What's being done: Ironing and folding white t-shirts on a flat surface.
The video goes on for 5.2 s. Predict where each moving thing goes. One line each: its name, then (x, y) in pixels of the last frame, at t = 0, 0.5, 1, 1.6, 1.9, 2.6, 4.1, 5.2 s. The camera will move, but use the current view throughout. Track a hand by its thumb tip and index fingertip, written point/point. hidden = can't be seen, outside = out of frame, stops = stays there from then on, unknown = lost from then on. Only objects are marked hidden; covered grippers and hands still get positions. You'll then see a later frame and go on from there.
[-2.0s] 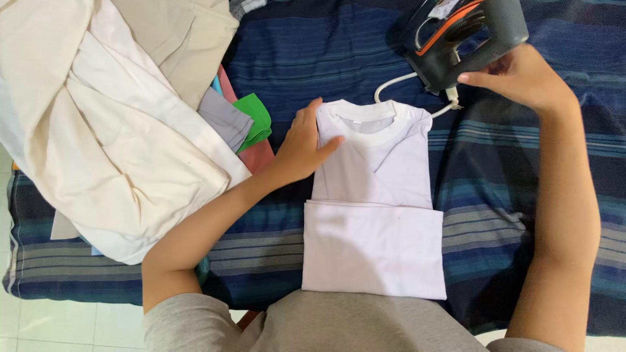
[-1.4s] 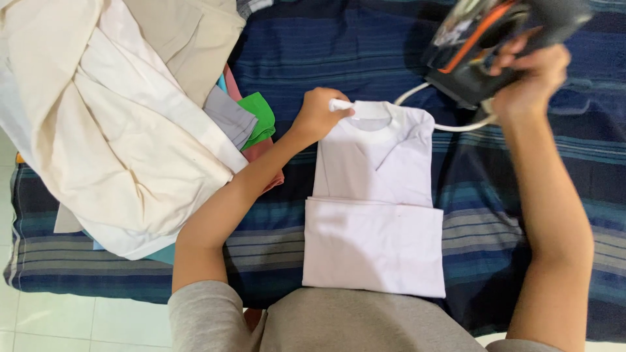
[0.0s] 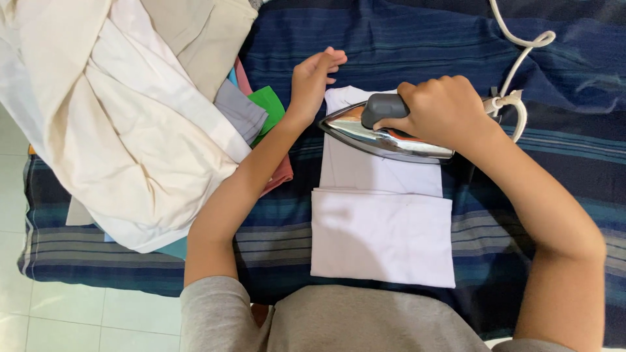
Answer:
black and orange clothes iron: (391, 129) (389, 122) (392, 126) (414, 102) (431, 100) (382, 223) (414, 82) (501, 33)
left hand: (332, 51)/(343, 54) (316, 49)/(333, 52) (308, 43)/(328, 45) (333, 55)/(338, 64) (349, 113)/(340, 99) (350, 98)/(344, 87) (295, 35)/(326, 54) (309, 44)/(334, 60)
right hand: (379, 129)/(414, 106) (373, 121)/(412, 102) (383, 138)/(404, 104) (400, 88)/(448, 74) (422, 89)/(468, 73) (363, 258)/(380, 206) (431, 75)/(470, 60) (583, 27)/(531, 34)

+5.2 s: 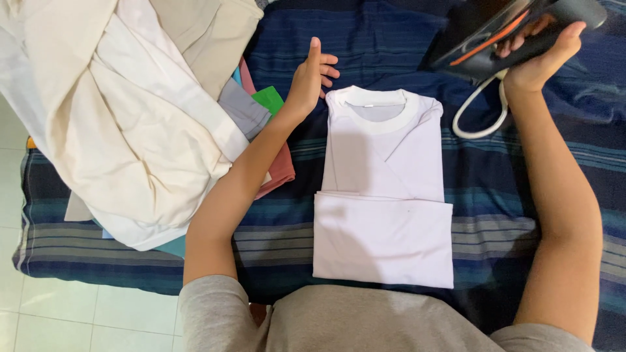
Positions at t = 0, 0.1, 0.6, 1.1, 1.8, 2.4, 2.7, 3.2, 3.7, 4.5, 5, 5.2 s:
plain white t-shirt: (383, 189) (383, 189) (383, 189) (377, 176) (376, 125) (375, 123) (375, 125) (418, 139) (508, 167) (554, 179) stops
left hand: (312, 43)/(336, 60) (314, 43)/(338, 61) (366, 98)/(359, 89) (313, 274)/(329, 248) (330, 100)/(313, 81) (342, 102)/(333, 105) (347, 106)/(344, 102) (421, 107)/(412, 79) (470, 169)/(461, 135) (537, 195)/(560, 154) (535, 196)/(521, 131) (541, 197)/(525, 131)
right hand: (582, 34)/(531, 40) (581, 43)/(532, 48) (556, 92)/(588, 63) (416, 270)/(406, 232) (421, 95)/(430, 69) (383, 181)/(391, 130) (388, 159)/(377, 134) (490, 181)/(478, 144) (530, 212)/(516, 173) (542, 187)/(558, 143) (580, 147)/(602, 112) (595, 141)/outside

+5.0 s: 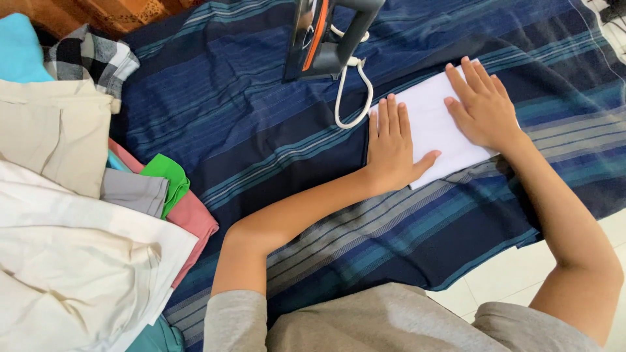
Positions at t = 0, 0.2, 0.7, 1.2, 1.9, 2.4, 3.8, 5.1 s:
cream t-shirt with cartoon print: (64, 279) (64, 279) (64, 279) (64, 279) (64, 279) (22, 291) (274, 188) (266, 219)
left hand: (436, 153)/(399, 104) (440, 153)/(401, 103) (408, 162)/(378, 112) (279, 198)/(251, 167) (262, 206)/(251, 182) (72, 220)/(33, 209) (276, 270)/(271, 257) (212, 77)/(183, 53)
right hand: (449, 98)/(451, 64) (457, 90)/(469, 55) (425, 96)/(460, 59) (302, 185)/(292, 136) (292, 204)/(281, 163) (291, 208)/(280, 168) (307, 186)/(306, 161) (365, 298)/(327, 302)

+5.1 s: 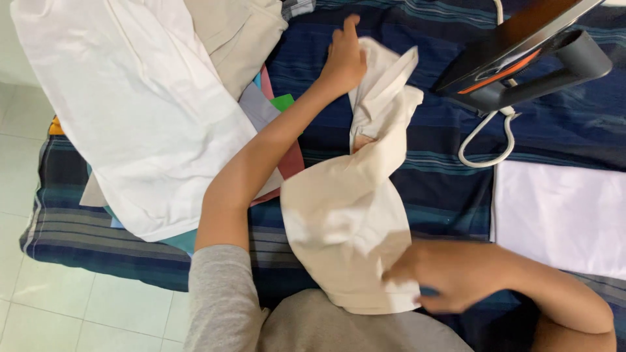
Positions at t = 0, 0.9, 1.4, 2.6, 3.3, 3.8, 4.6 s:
cream t-shirt with cartoon print: (357, 191) (350, 194) (350, 194) (374, 125) (397, 142) (416, 131) (367, 178)
pile of assorted clothes: (156, 112) (132, 116) (145, 105) stops
left hand: (364, 45)/(356, 11) (239, 120)/(234, 96) (339, 134)/(324, 114) (340, 104)/(303, 70) (349, 197)/(371, 194) (403, 261)/(395, 197) (263, 235)/(273, 225)
right hand: (425, 308)/(381, 292) (408, 186)/(413, 162) (400, 169)/(397, 140) (399, 146)/(398, 123) (488, 203)/(453, 192) (532, 171)/(524, 148) (483, 298)/(462, 276)

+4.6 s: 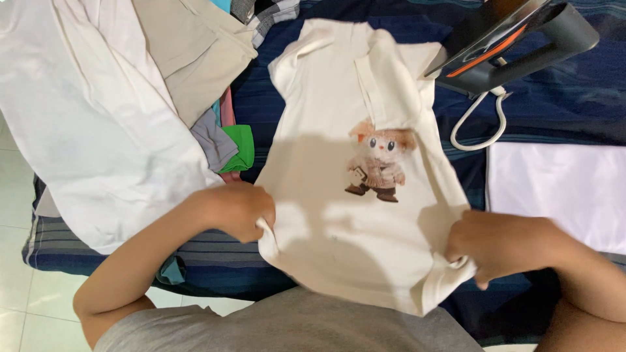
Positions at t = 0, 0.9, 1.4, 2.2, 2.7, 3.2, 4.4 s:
black and orange clothes iron: (509, 46) (499, 39) (568, 38) (412, 158) (384, 158) stops
cream t-shirt with cartoon print: (360, 171) (358, 167) (364, 167) (367, 152) (364, 143) (366, 135) (371, 138)
left hand: (261, 234)/(271, 224) (408, 167)/(433, 136) (445, 112)/(467, 102) (324, 43)/(312, 14) (292, 26)/outside (278, 131)/(274, 133) (297, 140)/(271, 139)
right hand: (485, 284)/(463, 264) (529, 39)/(554, 23) outside (412, 155)/(406, 142) (367, 160)/(356, 154) (433, 243)/(405, 207) (497, 90)/(499, 87)

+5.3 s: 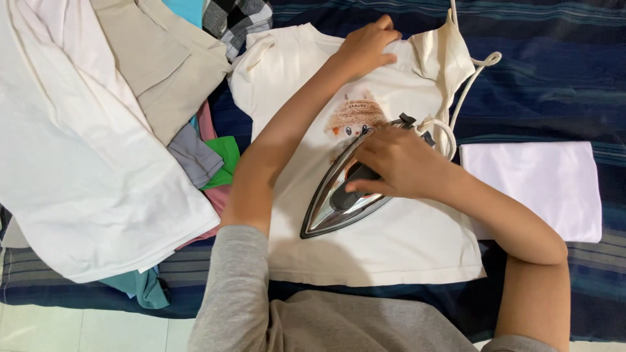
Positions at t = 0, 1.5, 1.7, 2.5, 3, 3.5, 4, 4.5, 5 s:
black and orange clothes iron: (364, 178) (366, 133) (363, 143) (357, 134) (357, 89) (353, 60) (345, 50) (354, 86) (344, 118)
cream t-shirt with cartoon print: (362, 156) (342, 157) stops
left hand: (398, 53)/(397, 36) (275, 27)/(265, 12) unknown
right hand: (351, 195)/(367, 165) (348, 139)/(390, 117) (345, 151)/(384, 122) (338, 141)/(378, 113) (339, 87)/(385, 67) (337, 43)/(383, 36) (330, 30)/(366, 8) (333, 79)/(378, 55) (327, 128)/(364, 99)

